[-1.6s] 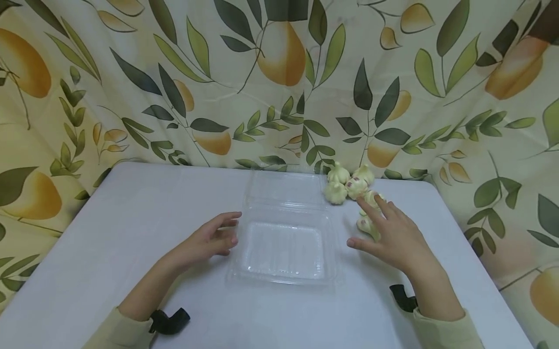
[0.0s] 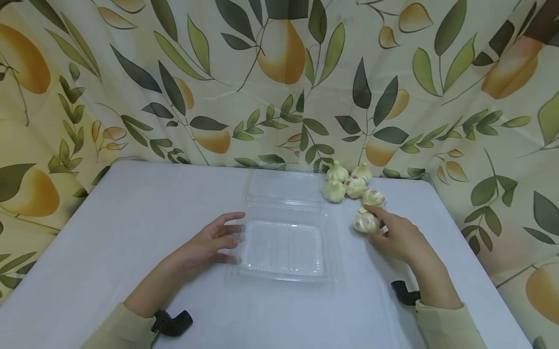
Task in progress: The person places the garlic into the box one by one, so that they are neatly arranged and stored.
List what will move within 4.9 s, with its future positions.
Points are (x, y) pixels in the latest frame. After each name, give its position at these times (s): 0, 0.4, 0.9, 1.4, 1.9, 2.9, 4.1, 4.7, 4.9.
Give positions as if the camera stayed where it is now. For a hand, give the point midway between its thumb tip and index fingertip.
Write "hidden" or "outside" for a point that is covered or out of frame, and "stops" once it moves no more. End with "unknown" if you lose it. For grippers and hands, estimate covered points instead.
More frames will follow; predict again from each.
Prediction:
white garlic bulb: (366, 222) (366, 223) (362, 227) (361, 233) (356, 233) (358, 222) (347, 217) (337, 224) (332, 226)
right hand: (376, 220) (380, 221) (384, 216) (375, 219) (364, 224) (368, 216) (360, 214) (349, 220) (345, 222)

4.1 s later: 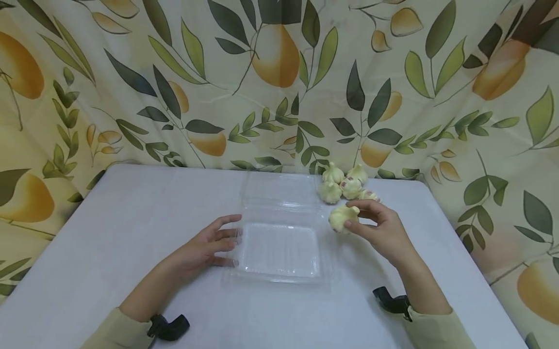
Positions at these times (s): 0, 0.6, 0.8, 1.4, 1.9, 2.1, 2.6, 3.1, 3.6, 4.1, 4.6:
white garlic bulb: (342, 218) (333, 225) (328, 227) (296, 231) (270, 236) (263, 245) (258, 254) (257, 257) (257, 257) (251, 261) (251, 259)
right hand: (355, 215) (344, 221) (340, 223) (308, 227) (281, 232) (273, 239) (267, 249) (264, 253) (264, 255) (263, 258) (262, 253)

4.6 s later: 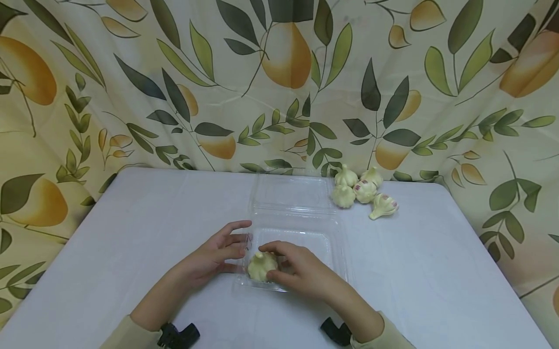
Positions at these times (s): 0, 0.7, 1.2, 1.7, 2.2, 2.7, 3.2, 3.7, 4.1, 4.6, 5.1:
right hand: (273, 260) (275, 261) (283, 257) (309, 239) (336, 218) (361, 205) (368, 201) (382, 198) (399, 196) (400, 194) (393, 205)

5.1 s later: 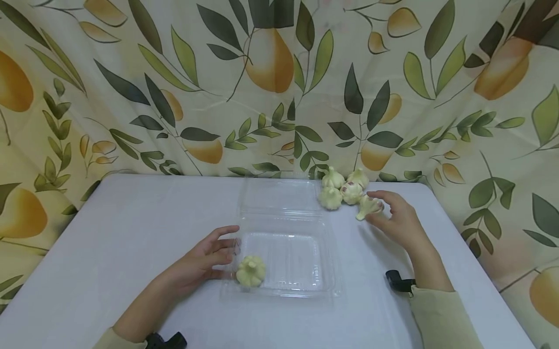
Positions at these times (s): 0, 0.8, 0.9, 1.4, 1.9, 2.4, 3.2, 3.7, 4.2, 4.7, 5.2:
white garlic bulb: (369, 207) (374, 211) (375, 210) (366, 219) (362, 220) (365, 217) (362, 219) (360, 223) (360, 219) (359, 213) (351, 210)
right hand: (378, 205) (381, 212) (383, 213) (382, 212) (373, 219) (374, 208) (369, 215) (364, 221) (367, 215) (366, 212) (358, 211)

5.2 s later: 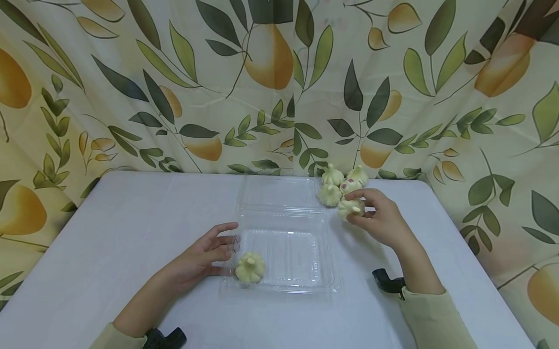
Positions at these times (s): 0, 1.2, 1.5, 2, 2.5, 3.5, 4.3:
white garlic bulb: (350, 207) (340, 210) (338, 211) (333, 213) (324, 218) (315, 214) (284, 212)
right hand: (357, 209) (346, 212) (344, 213) (340, 215) (330, 220) (321, 219) (289, 216)

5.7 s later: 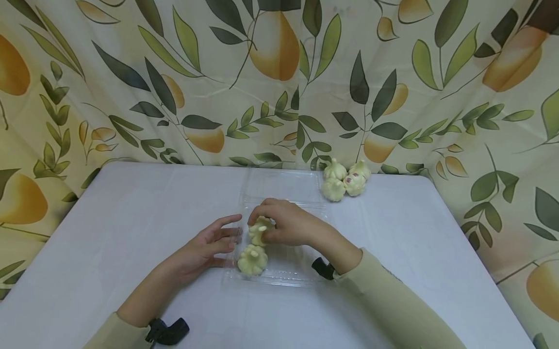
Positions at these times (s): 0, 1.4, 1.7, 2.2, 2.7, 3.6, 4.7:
right hand: (267, 232) (280, 212) (306, 198) (357, 188) (367, 183) (371, 185) (373, 173)

